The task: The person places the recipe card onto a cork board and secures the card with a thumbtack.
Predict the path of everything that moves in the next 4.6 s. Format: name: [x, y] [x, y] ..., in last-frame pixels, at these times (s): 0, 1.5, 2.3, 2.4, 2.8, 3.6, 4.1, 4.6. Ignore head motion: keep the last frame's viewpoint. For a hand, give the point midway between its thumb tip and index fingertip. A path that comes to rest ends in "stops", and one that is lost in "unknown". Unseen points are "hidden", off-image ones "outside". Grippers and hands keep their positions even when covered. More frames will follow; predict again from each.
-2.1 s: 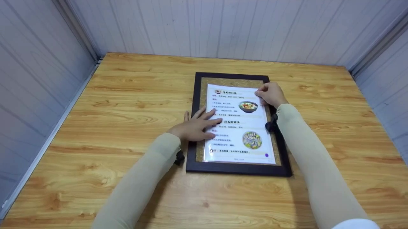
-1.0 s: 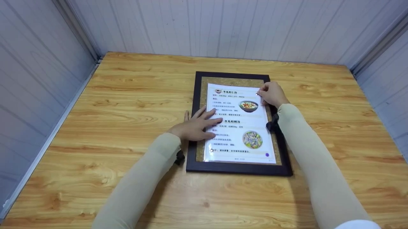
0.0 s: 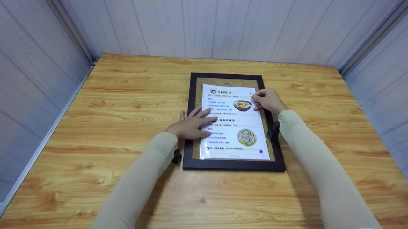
small metallic thumbtack: hidden [276, 124] [274, 116] [272, 113] [265, 103] [233, 93] [213, 90] [208, 91]
right hand: [251, 97] [275, 122] [273, 115] [272, 112] [265, 103] [230, 91] [211, 88] [206, 87]

